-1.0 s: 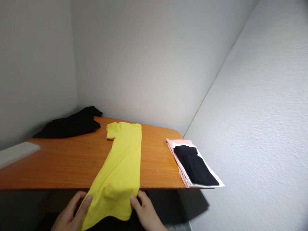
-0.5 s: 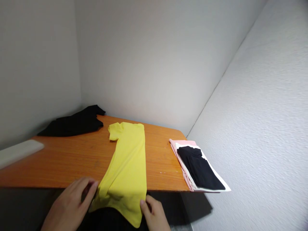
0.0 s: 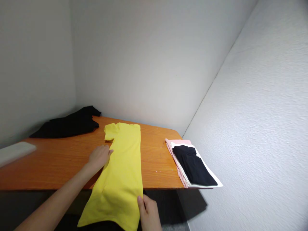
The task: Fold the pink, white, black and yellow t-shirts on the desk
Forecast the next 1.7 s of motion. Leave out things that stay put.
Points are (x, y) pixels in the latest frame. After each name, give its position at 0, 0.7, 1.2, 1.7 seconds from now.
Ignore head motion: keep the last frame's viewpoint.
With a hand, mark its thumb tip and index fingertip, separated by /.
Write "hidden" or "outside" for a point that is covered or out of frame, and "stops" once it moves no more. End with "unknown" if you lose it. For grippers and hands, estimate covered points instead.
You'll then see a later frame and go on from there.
left hand: (112, 150)/(107, 153) (118, 158)/(117, 149) (116, 158)/(116, 148) (118, 162)/(117, 151)
right hand: (138, 196)/(135, 209) (120, 165)/(129, 152) stops

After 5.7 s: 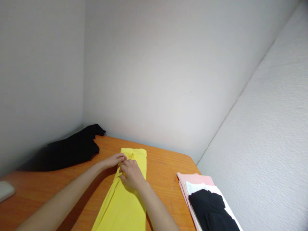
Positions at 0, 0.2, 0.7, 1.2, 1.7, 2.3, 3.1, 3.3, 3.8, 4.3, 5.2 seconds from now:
yellow t-shirt: (126, 198) (127, 197) (126, 195) (127, 195) (127, 192) (128, 192) (126, 195) (124, 195) (121, 209) (119, 218) (120, 222)
left hand: (128, 160)/(127, 162) (122, 172)/(127, 163) (112, 182)/(126, 166) (117, 178)/(126, 170) (114, 182)/(119, 182) (119, 183)/(121, 186) (114, 181)/(123, 178) (111, 181)/(123, 176) (114, 189)/(124, 177) (115, 214)/(122, 189) outside
right hand: (121, 176)/(119, 173) (122, 176)/(120, 173) (122, 182)/(123, 179) (128, 160)/(128, 158) (122, 149)/(125, 149) (122, 149)/(123, 148) (135, 172)/(140, 161) (135, 170)/(140, 160) (128, 201)/(132, 178) outside/(131, 200) outside

